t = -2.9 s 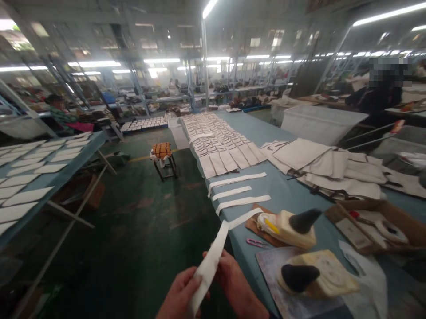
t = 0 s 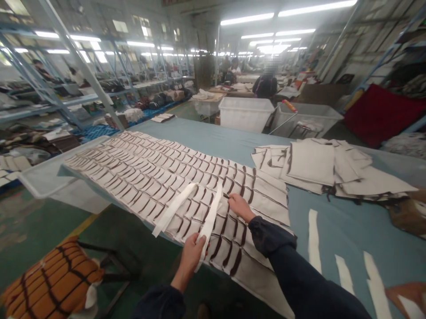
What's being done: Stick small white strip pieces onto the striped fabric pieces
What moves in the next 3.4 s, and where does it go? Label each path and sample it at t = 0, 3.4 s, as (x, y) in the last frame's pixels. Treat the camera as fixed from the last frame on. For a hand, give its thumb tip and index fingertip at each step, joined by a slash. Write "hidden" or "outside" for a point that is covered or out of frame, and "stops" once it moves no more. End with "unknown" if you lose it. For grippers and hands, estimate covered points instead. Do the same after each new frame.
left hand: (208, 234)/(207, 241) outside
right hand: (228, 200)/(226, 198) outside

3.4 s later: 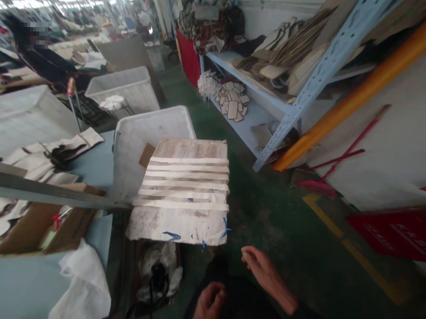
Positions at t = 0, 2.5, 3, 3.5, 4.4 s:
right hand: (244, 250)/(241, 250) (197, 195)/(195, 193) (197, 195)/(196, 194) stops

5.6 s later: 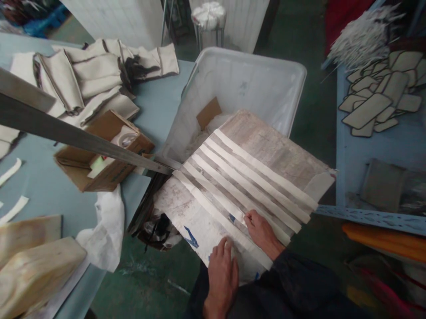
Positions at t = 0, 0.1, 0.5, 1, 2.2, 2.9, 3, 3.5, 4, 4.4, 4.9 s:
left hand: (230, 259)/(232, 244) (227, 258)/(229, 241) (228, 257)/(228, 238) (228, 253)/(232, 243) (230, 202)/(231, 204) (232, 202)/(233, 207) (229, 203)/(233, 209) (238, 204)/(236, 203) (235, 203)/(235, 202) (232, 203)/(234, 202) (225, 211)/(227, 203)
right hand: (246, 217)/(246, 220) (247, 217)/(246, 220) (243, 211)/(243, 215) (236, 199)/(238, 204) (246, 204)/(248, 208) (245, 212)/(246, 216) (246, 212)/(247, 215) (247, 204)/(247, 208) (244, 206)/(245, 208) (242, 208)/(243, 211) (239, 215)/(240, 217)

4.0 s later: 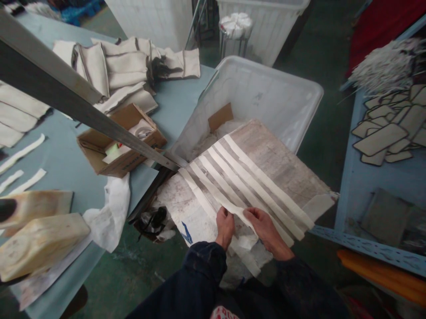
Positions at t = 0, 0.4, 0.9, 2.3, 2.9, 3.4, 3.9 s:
long white fabric strip: (233, 208) (229, 208) (226, 211) (216, 209) (210, 211) (200, 202) (186, 176)
left hand: (235, 208)/(234, 207) (232, 208)/(233, 206) (225, 214)/(228, 206) (227, 221)/(223, 211) (219, 222)/(215, 211) (206, 211)/(204, 198) (189, 181)/(192, 172)
right hand: (243, 212)/(244, 214) (241, 213)/(242, 216) (237, 220)/(238, 221) (230, 236)/(223, 219) (241, 233)/(237, 222) (224, 216)/(219, 207) (223, 211)/(221, 200)

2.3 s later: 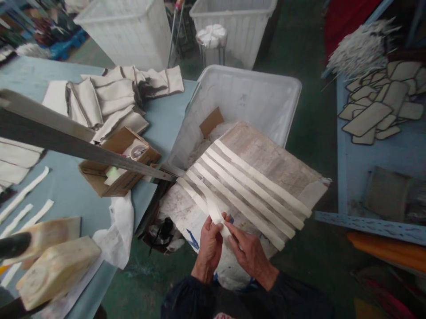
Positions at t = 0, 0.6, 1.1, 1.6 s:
long white fabric strip: (216, 213) (210, 214) (199, 207) (184, 185)
left hand: (224, 223)/(221, 214) (217, 225)/(214, 215) (204, 216)/(202, 205) (185, 192)/(187, 183)
right hand: (230, 237)/(222, 222) (241, 232)/(237, 223) (225, 218)/(219, 211) (223, 214)/(220, 204)

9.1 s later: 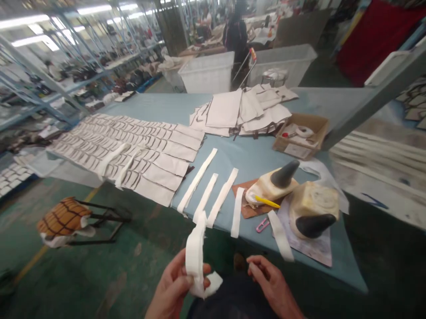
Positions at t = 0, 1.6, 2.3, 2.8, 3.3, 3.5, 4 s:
long white fabric strip: (195, 253) (146, 191) (159, 168) (169, 171) (180, 174) (168, 174) (159, 170)
left hand: (192, 275)/(193, 246) (143, 189)/(152, 183) (155, 167)/(166, 166) unknown

